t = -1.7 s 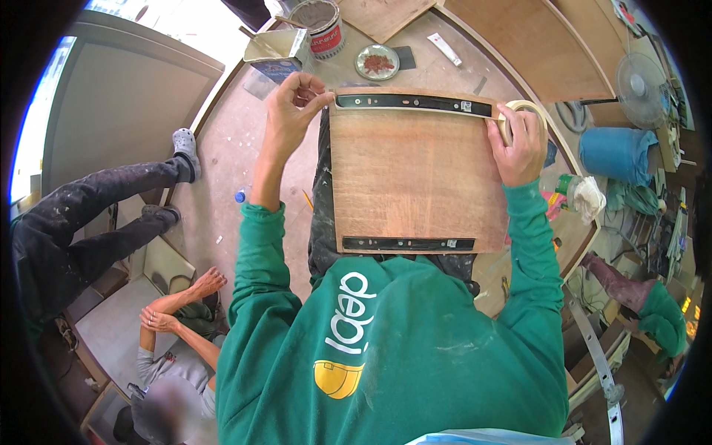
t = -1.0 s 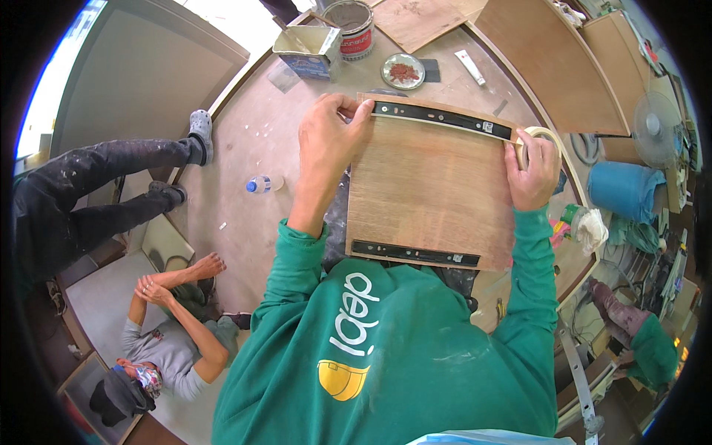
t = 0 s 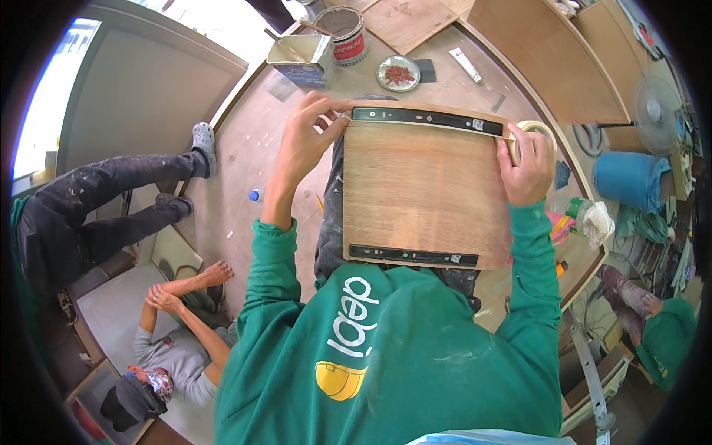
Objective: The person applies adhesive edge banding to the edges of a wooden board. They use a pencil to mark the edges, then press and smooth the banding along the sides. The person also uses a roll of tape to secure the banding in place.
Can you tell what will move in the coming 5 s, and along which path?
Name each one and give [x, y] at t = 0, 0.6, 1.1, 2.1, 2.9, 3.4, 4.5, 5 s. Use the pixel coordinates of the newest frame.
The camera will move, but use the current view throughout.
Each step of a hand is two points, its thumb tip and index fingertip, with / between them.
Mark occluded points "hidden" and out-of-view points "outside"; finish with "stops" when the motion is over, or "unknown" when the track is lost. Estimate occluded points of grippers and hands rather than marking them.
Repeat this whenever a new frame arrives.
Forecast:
left hand: [343, 120]/[349, 107] [346, 112]/[342, 106] [355, 132]/[349, 124] [362, 128]/[344, 102] [499, 140]/[500, 129] [500, 139]/[499, 133] stops
right hand: [501, 142]/[510, 125] [504, 141]/[512, 124] [503, 143]/[511, 126] [502, 145]/[508, 129] [502, 154]/[511, 126] [507, 151]/[511, 136] [509, 148]/[512, 137] [511, 157]/[511, 138]

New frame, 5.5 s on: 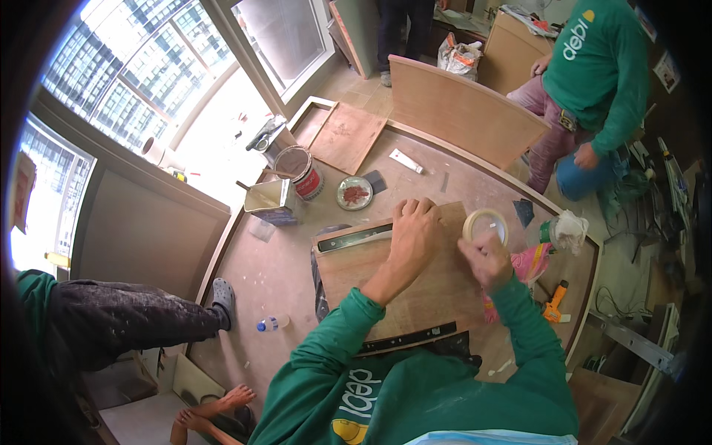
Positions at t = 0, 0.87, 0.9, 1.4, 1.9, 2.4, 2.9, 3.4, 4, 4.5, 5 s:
roll of masking tape: [485, 229] [444, 294] stops
left hand: [439, 223]/[437, 217] [428, 234]/[438, 219] [427, 234]/[438, 219] [416, 228]/[422, 182] [332, 253]/[320, 224] [329, 262]/[296, 234] [334, 258]/[297, 234] stops
right hand: [467, 261]/[459, 248] [438, 229]/[445, 219] [439, 230]/[446, 221] [447, 231]/[451, 228] [446, 227]/[450, 224] [445, 223]/[449, 220] [450, 226]/[455, 215] [449, 227]/[451, 223] [448, 223]/[449, 218] [444, 221]/[444, 215] [449, 230]/[452, 222]

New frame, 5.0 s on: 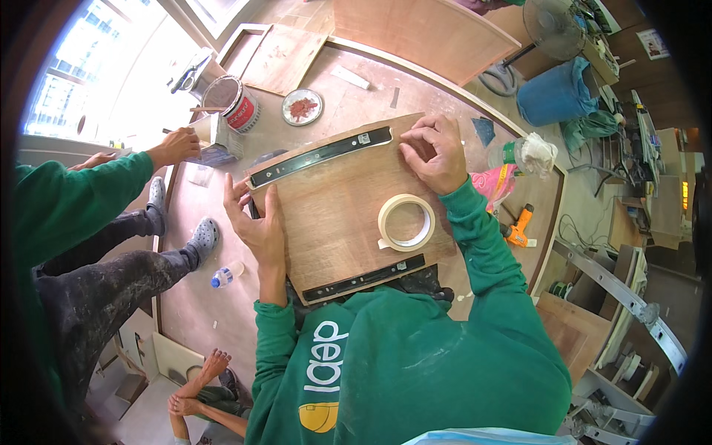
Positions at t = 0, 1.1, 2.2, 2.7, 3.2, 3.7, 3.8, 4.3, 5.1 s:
left hand: [270, 189]/[228, 173] [383, 140]/[364, 143] [318, 146]/[317, 131] [260, 207]/[242, 193] [268, 191]/[254, 178] [266, 187]/[252, 175] [266, 186]/[252, 176] [272, 184]/[245, 173] [322, 200]/[324, 168]
right hand: [404, 147]/[408, 137] [402, 148]/[390, 137] [390, 152]/[382, 139] [395, 146]/[395, 135] [399, 143]/[398, 131] [399, 142]/[397, 133] [399, 140]/[398, 132] [399, 139]/[399, 129] [360, 185]/[334, 161]

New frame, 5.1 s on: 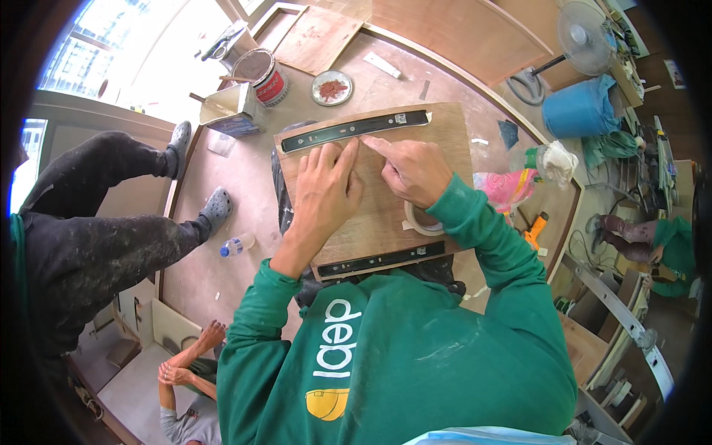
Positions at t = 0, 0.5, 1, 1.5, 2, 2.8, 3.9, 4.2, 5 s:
left hand: [350, 175]/[357, 142] [305, 177]/[311, 151] [329, 176]/[327, 150] [343, 141]/[353, 97] [358, 134]/[387, 92] [312, 146]/[340, 103] [292, 160]/[279, 152] [293, 157]/[284, 148] [291, 147]/[280, 148]
right hand: [390, 165]/[368, 137] [441, 150]/[423, 127] [416, 160]/[395, 135] [385, 169]/[363, 139] [418, 168]/[402, 131] [416, 168]/[403, 131] [433, 129]/[430, 119] [431, 129]/[429, 121] [430, 123]/[432, 119]

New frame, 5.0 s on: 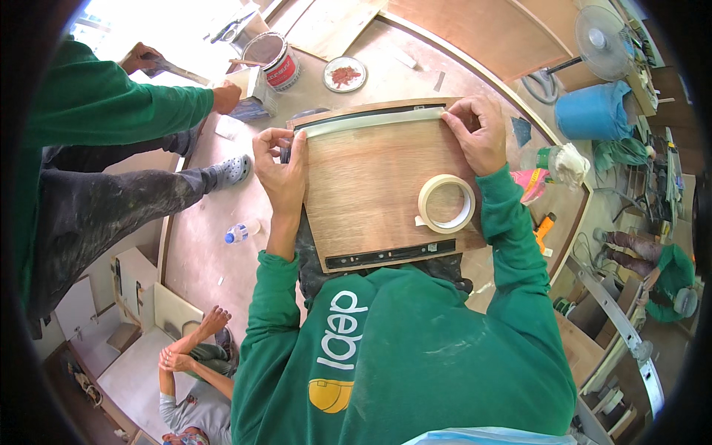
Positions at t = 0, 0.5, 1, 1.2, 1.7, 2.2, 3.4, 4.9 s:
left hand: [302, 134]/[291, 135] [300, 134]/[291, 125] [308, 142]/[300, 138] [310, 142]/[300, 139] [320, 140]/[313, 127] [347, 134]/[351, 126] [344, 133]/[341, 122] [323, 136]/[320, 107]
right hand: [446, 117]/[449, 113] [443, 120]/[446, 117] [443, 120]/[447, 118] [440, 122]/[445, 118] [429, 124]/[431, 118] [427, 125]/[429, 120] [398, 129]/[402, 121] [412, 124]/[416, 121]

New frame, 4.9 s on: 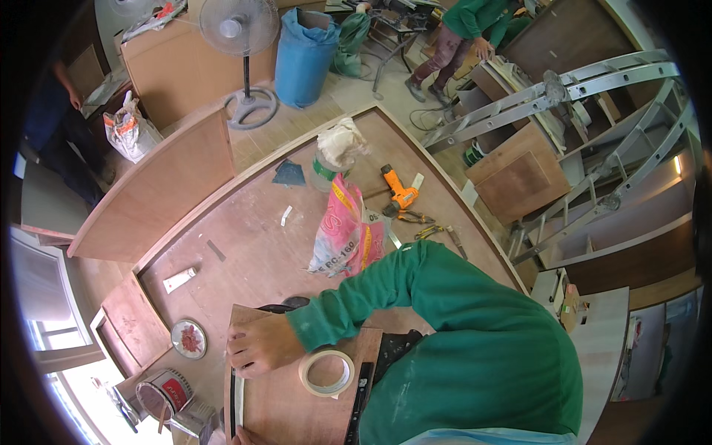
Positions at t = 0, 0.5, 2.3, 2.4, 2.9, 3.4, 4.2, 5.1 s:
wooden board with black drawer slides: [298, 393] [298, 393] [305, 389] [304, 391] [307, 388] [306, 389] [305, 383] [307, 377]
roll of masking tape: [326, 373] [326, 373] [326, 373] [326, 373] [326, 373] [326, 373] [326, 373] [267, 273]
strip of masking tape: [239, 395] [243, 395] [243, 388] [242, 393] [244, 390] [245, 386] [245, 386] [248, 375]
left hand: [252, 427]/[228, 425] [253, 415]/[245, 409] [261, 435]/[241, 442] [260, 434]/[240, 441] [260, 440]/[240, 441] [256, 440]/[239, 444] [257, 443]/[246, 442] [320, 443]/[311, 440]
right hand: [254, 368]/[251, 365] [260, 376]/[252, 376] [265, 381]/[254, 407] [264, 396]/[255, 420] [262, 394]/[254, 413] [270, 321]/[258, 324] [324, 347]/[301, 347] [252, 280]/[246, 290]

